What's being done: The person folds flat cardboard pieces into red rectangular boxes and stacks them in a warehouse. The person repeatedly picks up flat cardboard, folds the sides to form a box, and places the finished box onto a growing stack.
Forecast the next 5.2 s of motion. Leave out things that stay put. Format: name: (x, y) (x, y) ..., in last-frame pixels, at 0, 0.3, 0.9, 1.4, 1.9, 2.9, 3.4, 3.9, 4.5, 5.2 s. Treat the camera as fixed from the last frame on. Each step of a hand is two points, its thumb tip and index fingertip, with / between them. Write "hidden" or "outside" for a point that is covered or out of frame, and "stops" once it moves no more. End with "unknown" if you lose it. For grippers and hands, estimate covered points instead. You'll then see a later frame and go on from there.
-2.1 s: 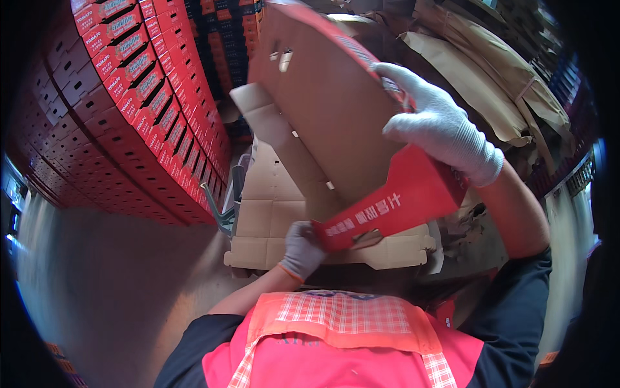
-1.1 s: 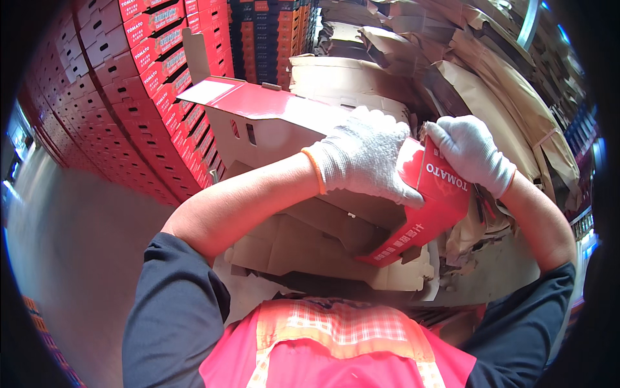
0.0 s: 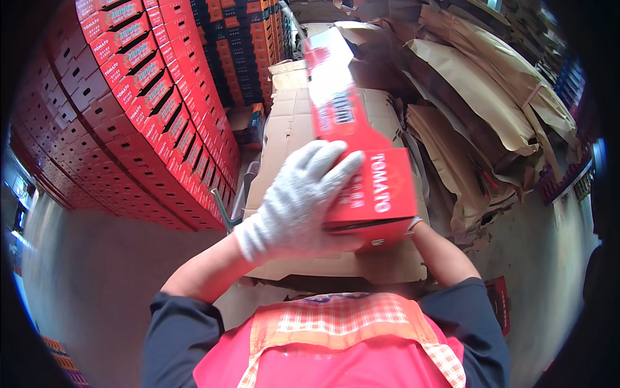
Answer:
red cardboard tomato box: (356, 150) (383, 132) (359, 123) (321, 145) (341, 193) (354, 181) (380, 160) (355, 179) (361, 168) (349, 161)
left hand: (348, 237)/(347, 157) (428, 209)/(410, 127) (430, 225)/(407, 158) (391, 256)/(381, 206) (255, 233)/(277, 208) (285, 212)/(291, 184) (302, 218)/(317, 213) (367, 220)/(363, 168) (396, 195)/(388, 139) (263, 190)/(275, 153)
right hand: (377, 197)/(379, 198) (453, 119)/(445, 107) (327, 163)/(324, 148) (318, 133)/(324, 121) (413, 233)/(392, 219) (407, 236)/(413, 198) (425, 155)/(421, 125) (366, 108)/(378, 98) (413, 131)/(432, 141) (398, 123)/(397, 92)

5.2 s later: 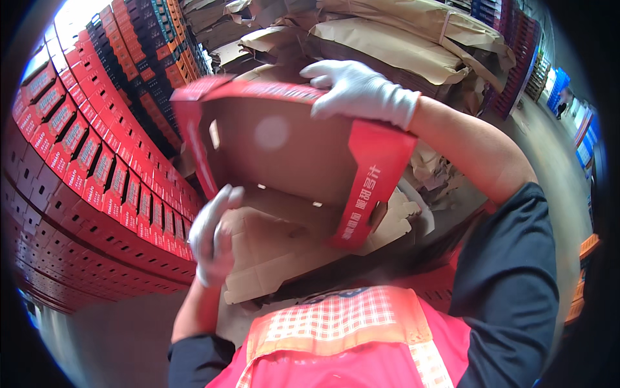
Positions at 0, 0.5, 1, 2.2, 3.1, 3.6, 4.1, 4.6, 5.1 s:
red cardboard tomato box: (291, 160) (327, 140) (339, 123) (334, 153) (505, 246) (500, 245) stops
red cardboard tomato box: (281, 247) (281, 247) (281, 247) (281, 247) (281, 247) (281, 247) (298, 173) (320, 176) (310, 184)
left hand: (220, 217)/(219, 180) (347, 213)/(351, 148) (417, 189)/(335, 125) (281, 282)/(268, 258) (458, 304)/(463, 291) (386, 286)/(398, 263) (220, 204)/(220, 201) (213, 206)/(223, 206) (254, 204)/(238, 187)
right hand: (318, 107)/(309, 80) (368, 144)/(367, 146) (363, 137)/(374, 127) (367, 243)/(349, 206) (480, 291)/(494, 266) (466, 272)/(474, 247) (342, 174)/(361, 157) (366, 166)/(367, 168) (332, 187)/(328, 169)

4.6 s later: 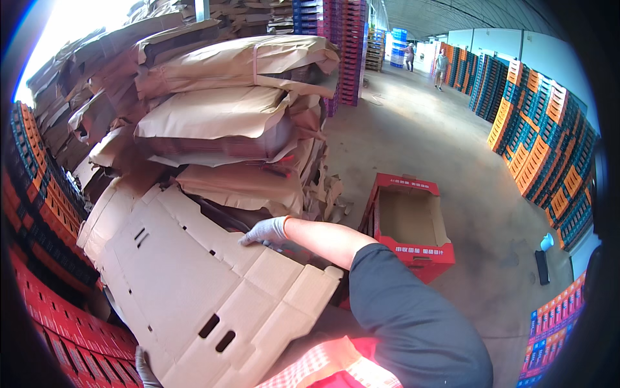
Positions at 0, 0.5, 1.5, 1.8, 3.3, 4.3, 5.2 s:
red cardboard tomato box: (199, 286) (196, 303) (190, 309) (185, 300) (148, 305) (155, 304) (142, 249)
left hand: (141, 347)/(149, 342) (168, 332)/(146, 324) outside (170, 360)/(157, 349) (187, 278)/(149, 264) outside/(137, 383) (257, 274)/(184, 246)
right hand: (237, 245)/(241, 243) (218, 284)/(205, 269) (263, 307)/(255, 306) (216, 278)/(206, 251) (156, 205)/(174, 202) (199, 235)/(201, 243) (163, 281)/(160, 272)

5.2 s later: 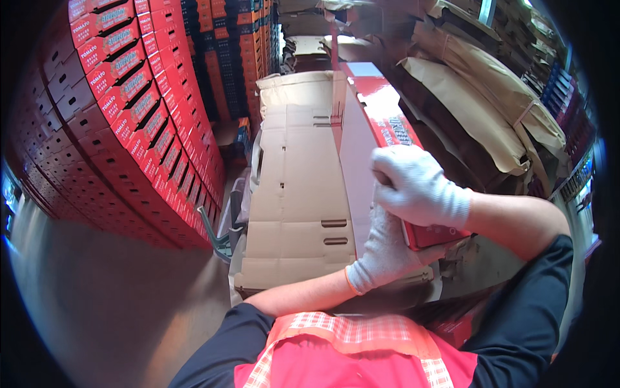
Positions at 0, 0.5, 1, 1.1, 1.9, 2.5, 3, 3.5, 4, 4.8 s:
red cardboard tomato box: (383, 150) (355, 168) (332, 214) (330, 217) (353, 248) (364, 201) (328, 220) (321, 205) (354, 220) (415, 198)
left hand: (442, 258)/(415, 185) (394, 264)/(353, 198) (246, 222)/(256, 197) (241, 226)/(257, 198) (259, 317)/(285, 299) (294, 230)/(301, 218) (372, 290)/(365, 251) (395, 229)/(362, 183) (368, 170)/(351, 102) (373, 245)/(397, 192)
right hand: (376, 188)/(380, 179) (331, 121)/(334, 129) (398, 206)/(390, 197) (400, 229)/(387, 214) (412, 317)/(392, 293) (420, 191)/(412, 184) (359, 145)/(363, 121) (407, 151)/(417, 159) (350, 161)/(353, 149) (401, 184)/(402, 181)

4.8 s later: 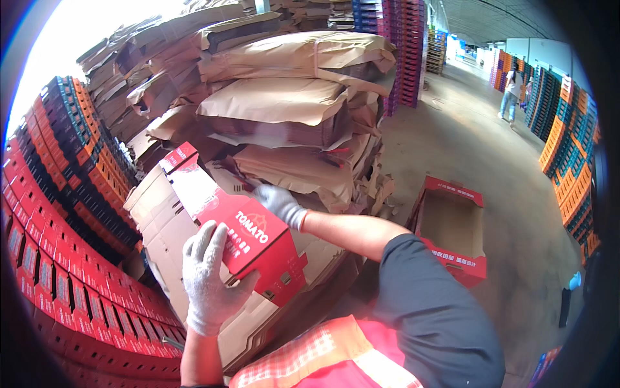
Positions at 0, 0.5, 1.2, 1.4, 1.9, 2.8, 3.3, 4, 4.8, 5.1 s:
red cardboard tomato box: (237, 223) (226, 217) (190, 270) (192, 280) (353, 208) (469, 214) (460, 205) stops
red cardboard tomato box: (179, 242) (179, 242) (179, 242) (179, 242) (179, 242) (179, 242) (179, 242) (204, 252) (213, 262) (204, 263)
left hand: (246, 277)/(217, 233) (276, 262)/(198, 232) (188, 345)/(175, 333) (202, 354)/(189, 346) (327, 335)/(328, 325) (452, 290)/(452, 274) (304, 313)/(294, 297) (180, 291)/(185, 293) (211, 285)/(195, 284) (211, 338)/(209, 318)
right hand: (252, 209)/(252, 205) (209, 241)/(218, 230) (171, 331)/(150, 301) (232, 325)/(208, 299) (391, 315)/(375, 289) (461, 267)/(463, 235) (425, 283)/(417, 257) (265, 221)/(283, 204) (247, 262)/(236, 251) (304, 231)/(291, 236)

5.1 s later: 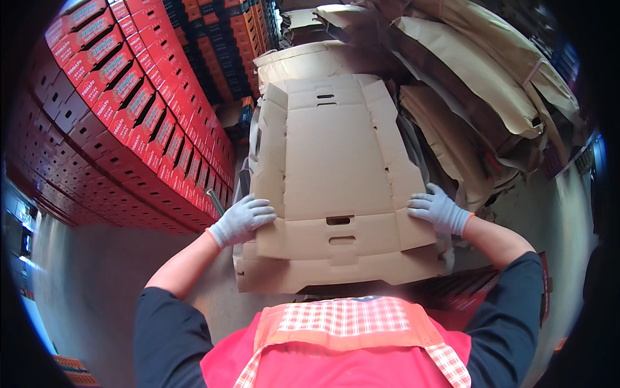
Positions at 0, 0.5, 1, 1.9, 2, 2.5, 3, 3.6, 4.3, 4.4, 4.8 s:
red cardboard tomato box: (334, 170) (338, 204) (333, 165) (292, 164) (286, 159) (296, 154) (299, 155) (313, 154) (362, 111) (356, 111) (360, 116)
left hand: (260, 229)/(275, 211) (305, 283)/(300, 267) (277, 196)/(270, 183) (365, 248)/(346, 191) (373, 205)/(334, 132) (364, 165)/(333, 121) (308, 100)/(304, 62) (294, 253)/(261, 168) (431, 211)/(346, 122) (431, 212)/(346, 125) (428, 220)/(390, 142)
right hand: (423, 206)/(411, 201) (400, 290)/(394, 272) (387, 180)/(389, 159) (309, 90)/(321, 70) (320, 91)/(334, 74) (378, 90)/(387, 93) (318, 116)/(319, 97) (391, 151)/(387, 153) (378, 162)/(397, 140) (375, 162)/(395, 139) (352, 153)/(355, 140)

